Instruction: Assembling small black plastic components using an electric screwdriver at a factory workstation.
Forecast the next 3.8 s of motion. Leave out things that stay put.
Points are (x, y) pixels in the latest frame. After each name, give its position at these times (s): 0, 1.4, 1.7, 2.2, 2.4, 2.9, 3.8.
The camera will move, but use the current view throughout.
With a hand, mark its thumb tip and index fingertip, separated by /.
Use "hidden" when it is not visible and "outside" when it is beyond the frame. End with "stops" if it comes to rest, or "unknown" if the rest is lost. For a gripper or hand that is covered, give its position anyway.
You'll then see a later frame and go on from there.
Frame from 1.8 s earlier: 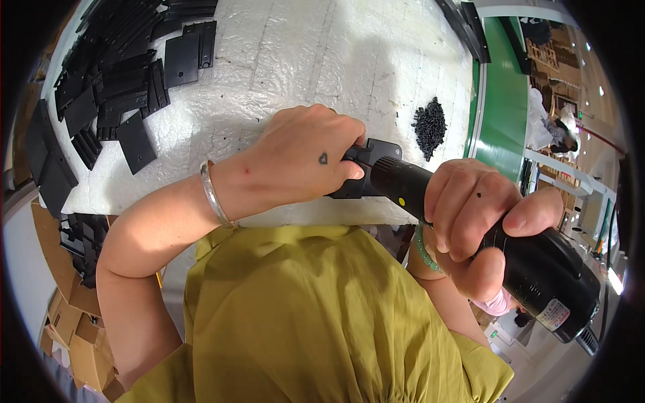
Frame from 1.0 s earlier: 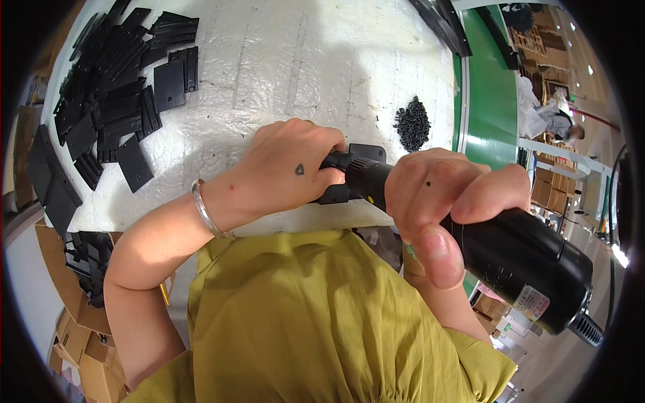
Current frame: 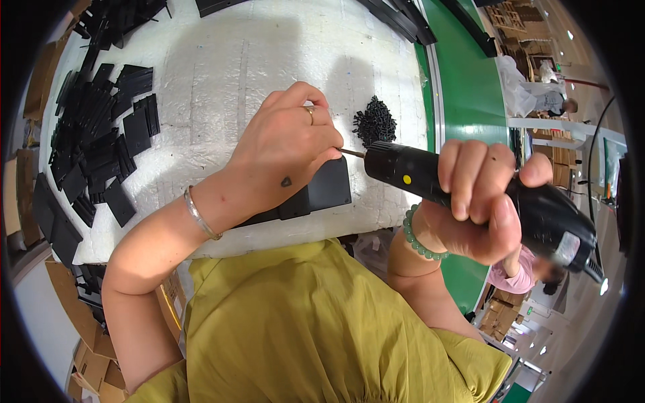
black electric screwdriver: (479, 193) (382, 295) (372, 286) (428, 174) (416, 155) (443, 164) (399, 152)
black plastic base panel: (294, 199) (296, 189) (293, 187) (321, 120) (328, 139) (358, 152) (61, 303)
black plastic base panel: (55, 222) (55, 222) (55, 222) (55, 222) (55, 222) (55, 222) (56, 308)
left hand: (332, 156)/(335, 142) (299, 197)/(289, 165) (299, 192)/(287, 167) (312, 151)/(288, 92) (323, 167)/(318, 121) (233, 235)/(245, 201) (60, 308)/(61, 299)
right hand: (505, 207)/(540, 163) (342, 329)/(393, 302) (335, 321)/(386, 289) (402, 185)/(429, 114) (339, 199)/(381, 114) (391, 206)/(406, 120) (387, 146)/(380, 93)

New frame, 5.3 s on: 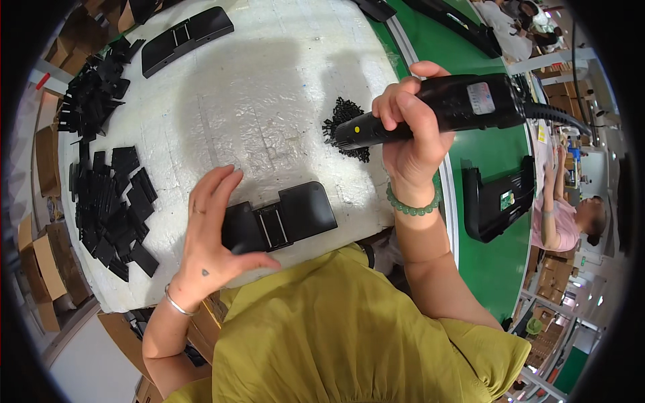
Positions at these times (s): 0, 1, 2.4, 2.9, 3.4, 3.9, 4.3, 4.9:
black electric screwdriver: (433, 111) (501, 145) (448, 177) (455, 194) (440, 202) (442, 200) (428, 216) (328, 270)
small black cover plate: (139, 203) hidden (134, 201) (174, 174) (241, 204) (272, 226) (265, 227) (276, 225)
left hand: (275, 250)/(248, 182) (327, 140)/(330, 130) (151, 209)/(132, 180) (188, 179)/(179, 141) (243, 212)/(247, 170) (274, 232)/(282, 203) (264, 213)/(264, 164) (281, 219)/(274, 202)
right hand: (406, 97)/(411, 62) (480, 137)/(493, 96) (478, 185)/(501, 126) (484, 206)/(512, 139) (493, 219)/(521, 162) (494, 224)/(516, 168) (478, 251)/(510, 187) (322, 306)/(353, 257)

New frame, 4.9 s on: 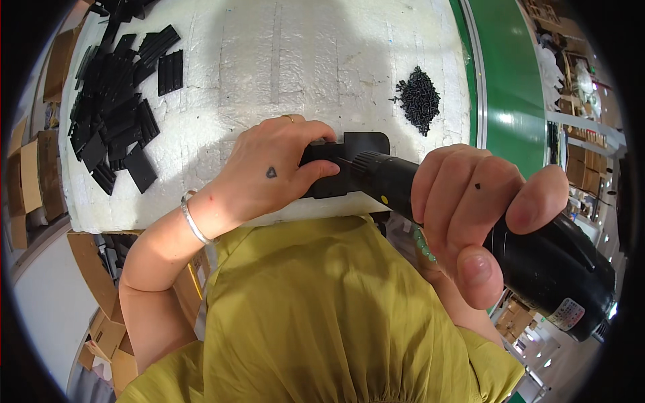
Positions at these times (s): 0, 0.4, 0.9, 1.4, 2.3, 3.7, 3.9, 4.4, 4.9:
black electric screwdriver: (484, 222) (452, 228) (448, 219) (519, 116) (549, 191) (435, 260) (424, 262) (512, 196) (495, 169)
black plastic base panel: (331, 169) (330, 169) (331, 170) (324, 145) (330, 144) (325, 147) (326, 147) (325, 82) (382, 162)
small black cover plate: (326, 169) (329, 170) (332, 170) (321, 148) hidden (324, 149) (325, 149) (316, 89) (285, 164)
left hand: (331, 165)/(327, 144) (328, 165)/(327, 145) (325, 166)/(327, 145) (326, 145)/(326, 105) (390, 126)/(394, 116) (314, 156)/(308, 123) (315, 156)/(307, 125) (315, 112)/(295, 66) (245, 118)/(287, 149)
right hand: (453, 266)/(524, 210) (398, 268)/(474, 223) (385, 252)/(456, 208) (510, 93)/(524, 73) (573, 236)/(603, 199) (385, 292)/(448, 258) (370, 293)/(428, 263) (522, 219)/(554, 121) (410, 210)/(435, 103)

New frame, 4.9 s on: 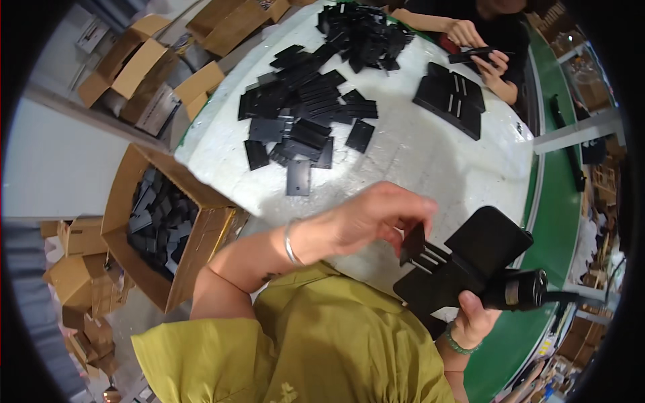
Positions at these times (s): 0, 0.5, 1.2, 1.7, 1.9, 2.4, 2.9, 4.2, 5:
black electric screwdriver: (509, 290) (475, 257) (488, 280) (515, 292) (537, 293) (532, 265) (542, 298) (521, 298) (514, 304)
black plastic base panel: (460, 267) (290, 131) (213, 134) stops
black plastic base panel: (448, 109) (448, 109) (448, 109) (457, 128) (431, 221) (422, 254) stops
small black cover plate: (415, 245) (288, 134) hidden hidden hidden hidden hidden hidden hidden
small black cover plate: (360, 135) (360, 135) (360, 135) (360, 135) (360, 135) (360, 135) (360, 135) (416, 238) (418, 256)
left hand: (433, 215)/(432, 238) (269, 178)/(268, 169) (420, 117)/(430, 79) (430, 136)/(457, 107) (401, 227)/(437, 196) (419, 261)/(445, 220) (468, 251)/(474, 244) (408, 228)/(420, 216) (422, 245)/(436, 223)
right hand: (459, 299)/(492, 249) (462, 258)/(472, 212) (454, 265)/(484, 245) (496, 283)/(519, 263) (540, 287)/(555, 268) (529, 248)/(540, 239) (549, 294)/(567, 278) (531, 312)/(555, 288) (519, 326)/(547, 299)

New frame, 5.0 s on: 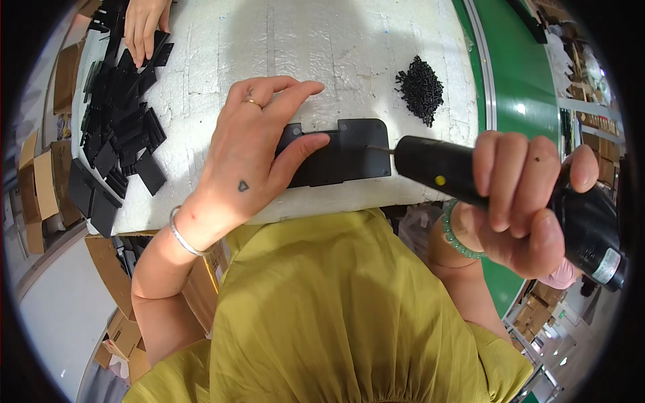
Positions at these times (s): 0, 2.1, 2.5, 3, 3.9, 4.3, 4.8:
black electric screwdriver: (514, 191) (391, 213) (523, 112) (534, 123) (539, 199) (462, 233) (412, 264)
black plastic base panel: (322, 155) (339, 158) (321, 139) (321, 149) (321, 149) (323, 139) (325, 140)
small black cover plate: (321, 158) (338, 158) (318, 142) hidden hidden (320, 141) (325, 142)
left hand: (317, 140)/(314, 100) (336, 158)/(328, 140) (318, 149)/(315, 111) (376, 108)/(384, 83) (389, 125)/(396, 98) (315, 153)/(313, 105) (323, 154)/(311, 115)
right hand: (537, 238)/(583, 174) (359, 237)/(415, 196) (521, 92)/(539, 65) (534, 109)/(551, 75) (547, 245)/(596, 212) (426, 286)/(492, 243) (353, 293)/(417, 257)

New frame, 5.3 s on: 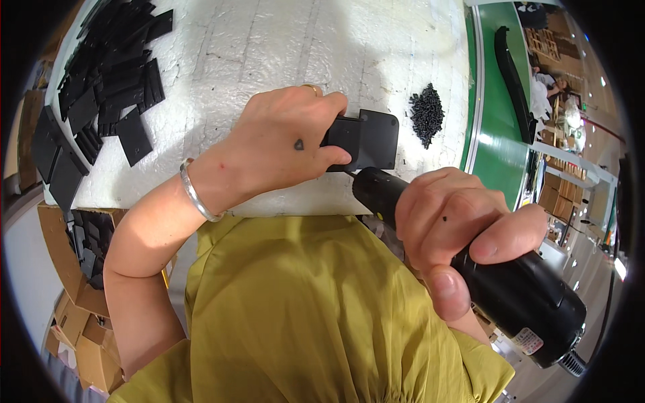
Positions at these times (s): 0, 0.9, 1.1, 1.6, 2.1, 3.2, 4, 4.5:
black electric screwdriver: (472, 260) (518, 235) (478, 153) (511, 168) (458, 143) (490, 169) (528, 172) (516, 153)
black plastic base panel: (343, 142) (357, 84) (418, 95) (422, 150) (33, 157) hidden hidden hidden
black plastic base panel: outside outside outside outside outside outside outside (353, 6)
small black cover plate: (343, 143) (349, 90) (399, 115) (300, 135) (35, 156) hidden hidden hidden
left hand: (340, 153)/(334, 117) (350, 114)/(342, 73) (392, 127)/(362, 44) (185, 2)/(269, 34) (51, 190)/(56, 185) outside outside (313, 33)/outside
right hand: (414, 291)/(483, 257) (529, 244)/(560, 189) (431, 158)/(476, 89) (435, 203)/(461, 121) (452, 135)/(440, 78) (469, 168)/(469, 116) (523, 153)/(530, 126) (508, 133)/(520, 113)

